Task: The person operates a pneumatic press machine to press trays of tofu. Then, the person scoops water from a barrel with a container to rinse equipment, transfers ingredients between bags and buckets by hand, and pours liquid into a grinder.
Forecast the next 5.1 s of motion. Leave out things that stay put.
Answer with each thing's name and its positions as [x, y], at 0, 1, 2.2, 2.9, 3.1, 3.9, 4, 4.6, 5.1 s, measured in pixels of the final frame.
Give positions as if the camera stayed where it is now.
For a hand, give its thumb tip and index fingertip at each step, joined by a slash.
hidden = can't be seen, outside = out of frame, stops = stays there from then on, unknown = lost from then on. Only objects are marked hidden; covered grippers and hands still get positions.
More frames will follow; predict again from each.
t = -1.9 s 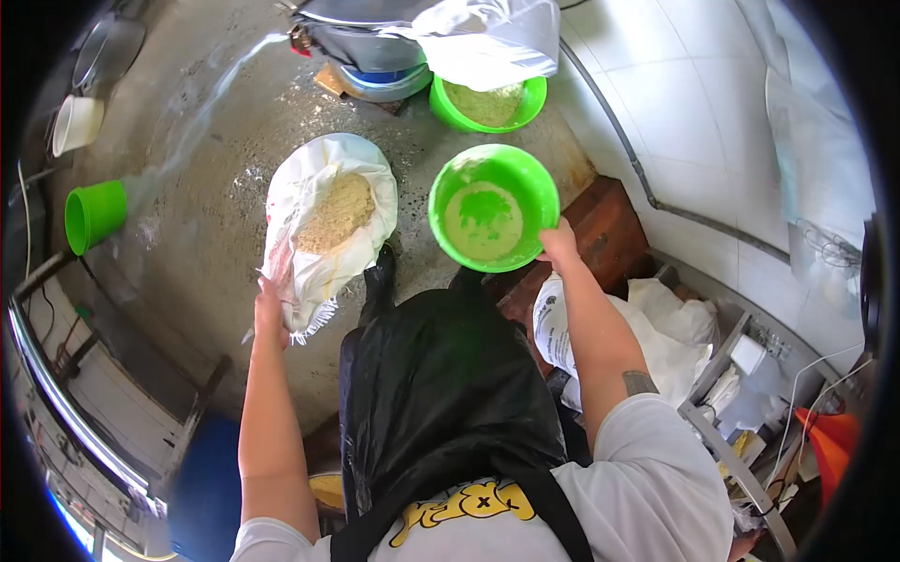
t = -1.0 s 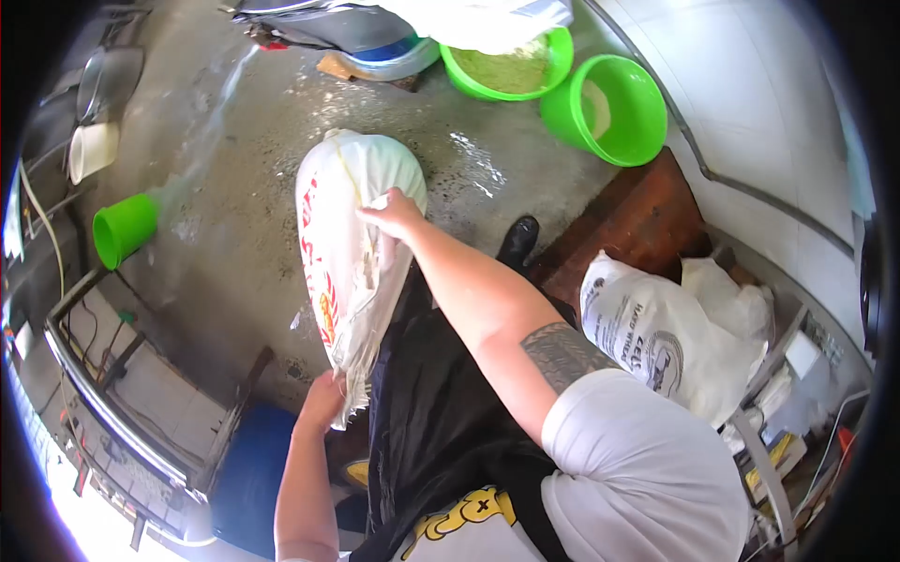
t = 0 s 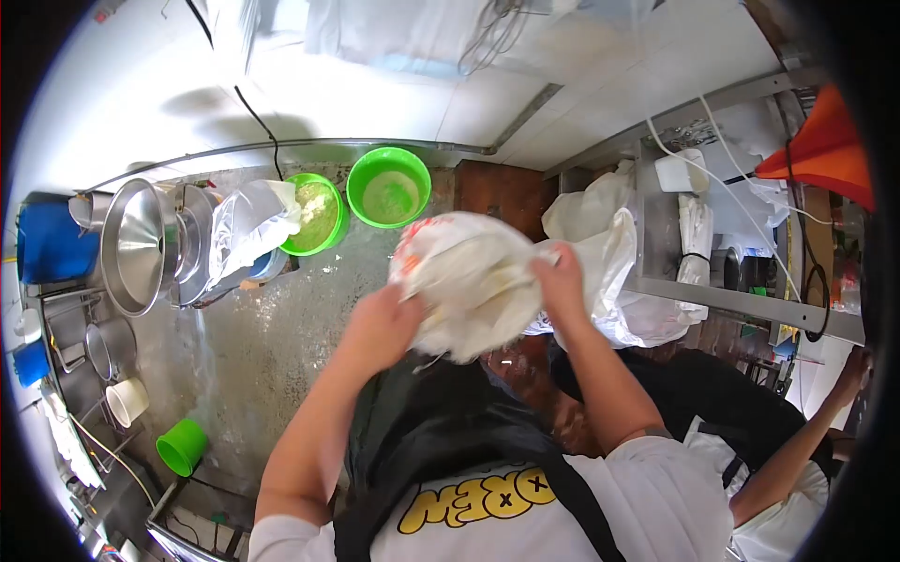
white woven sack with red print: [467, 281] [485, 241] stops
left hand: [420, 294]/[408, 302] [286, 552]/[289, 546] outside outside outside [96, 480]/[100, 483] [90, 471]/[94, 474] [61, 448]/[65, 452] [67, 458]/[70, 461]
right hand: [531, 260]/[539, 248] [383, 303]/[395, 289] [199, 479]/[197, 472] [179, 461]/[181, 456] [177, 445]/[180, 444] [127, 362]/[131, 355] [135, 357]/[139, 348] [70, 342]/[73, 337] unknown

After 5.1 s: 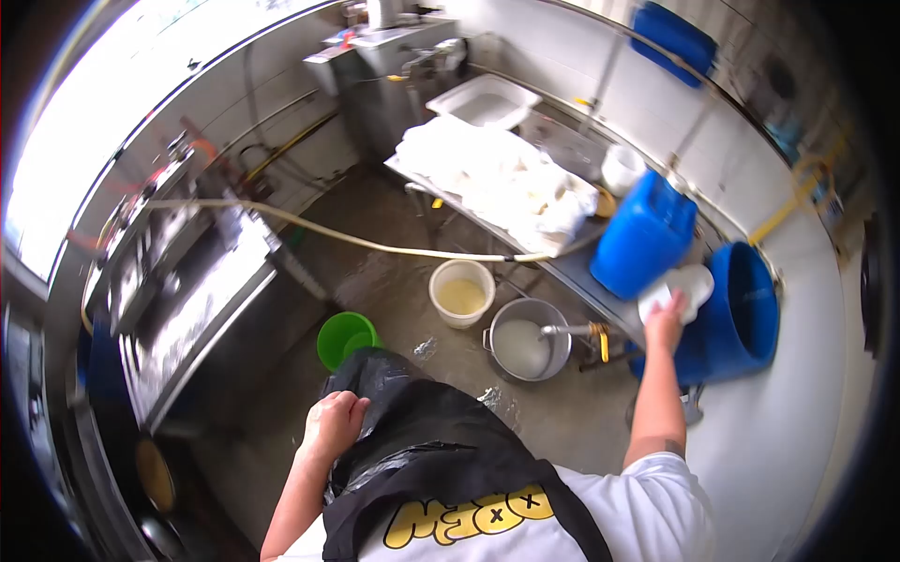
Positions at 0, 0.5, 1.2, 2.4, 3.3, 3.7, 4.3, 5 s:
white cut-open plastic jug scoop: [675, 295] [652, 315] [218, 465] [125, 473] [95, 452] [66, 363] [123, 339] [133, 363]
left hand: [366, 401]/[353, 408] [335, 458]/[328, 466] [211, 495]/[238, 486] [106, 492]/[113, 484] [94, 483]/[103, 473] [100, 456]/[102, 460] [102, 440]/[96, 452] [102, 441]/[95, 452]
right hand: [655, 301]/[676, 290] [623, 318]/[628, 320] [229, 492]/[229, 487] [118, 449]/[117, 441] [84, 441]/[86, 438] [67, 372]/[67, 365] [113, 346]/[116, 343] [122, 362]/[124, 354]

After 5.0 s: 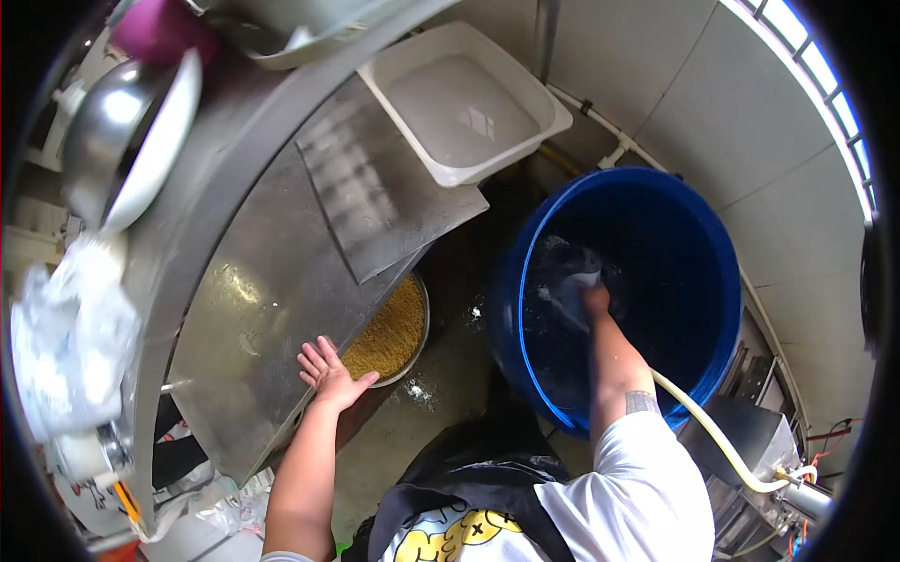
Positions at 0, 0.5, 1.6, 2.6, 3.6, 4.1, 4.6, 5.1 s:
white cut-open plastic jug scoop: [577, 292] [628, 325] [299, 555] outside outside outside outside outside
left hand: [371, 372]/[313, 334] [339, 480]/[330, 470] outside outside outside/[270, 561] outside outside outside
right hand: [579, 280]/[593, 274] [639, 341]/[647, 324] [290, 553]/[287, 547] outside outside outside outside outside

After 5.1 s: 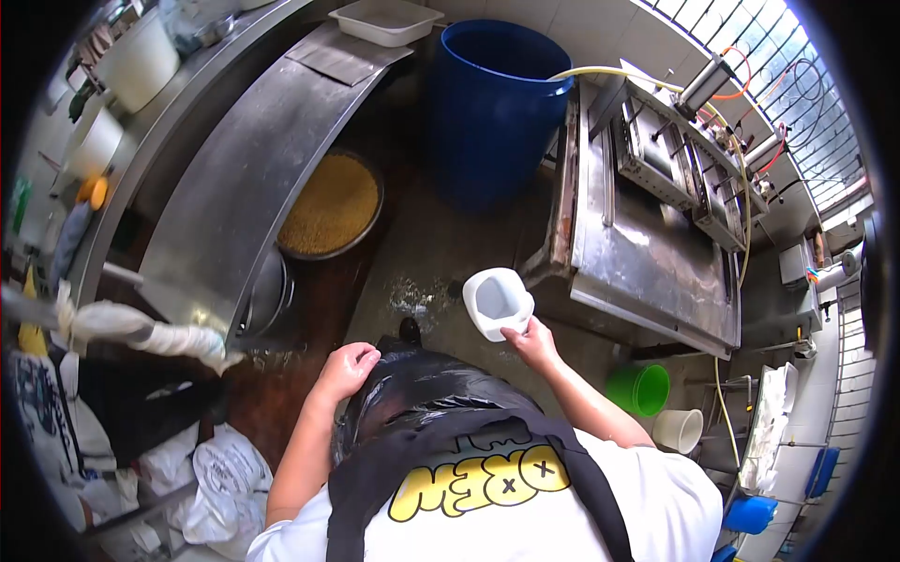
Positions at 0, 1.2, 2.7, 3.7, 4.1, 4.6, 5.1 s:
white cut-open plastic jug scoop: [498, 303] [502, 77] [482, 21] [343, 454] [298, 518] outside outside
right hand: [504, 325]/[512, 314] [505, 78]/[505, 77] outside/[498, 4] [323, 456]/[316, 443] [290, 519]/[284, 509] outside outside

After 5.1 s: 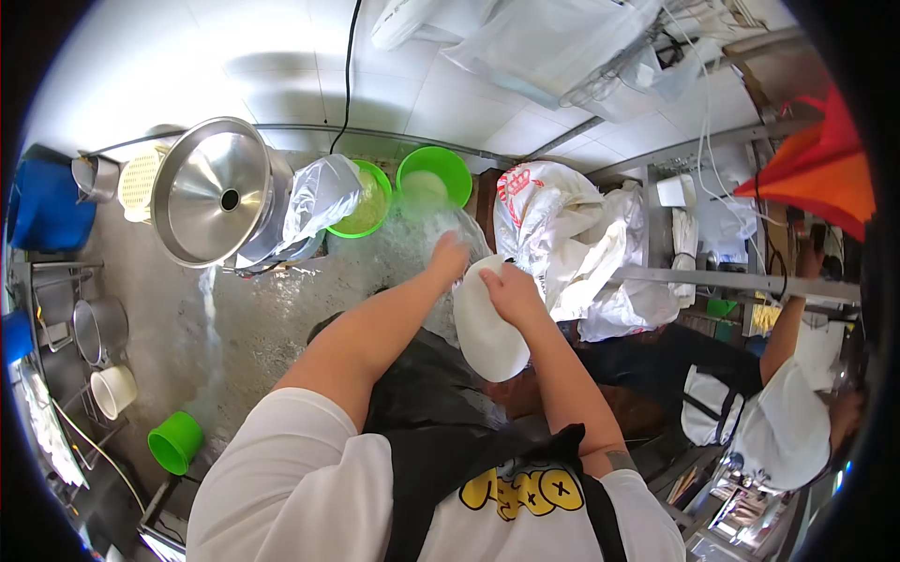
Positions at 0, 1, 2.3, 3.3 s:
green plastic bucket: [433, 183] [433, 183] [450, 197] [474, 166]
white cut-open plastic jug scoop: [488, 320] [407, 226] [312, 312] [307, 419]
left hand: [464, 248]/[459, 243] [410, 242]/[401, 217] [324, 285]/[302, 267] [290, 408]/[266, 401]
right hand: [484, 270]/[502, 277] [458, 207]/[463, 212] [474, 171]/[475, 174] [423, 121]/[430, 119]

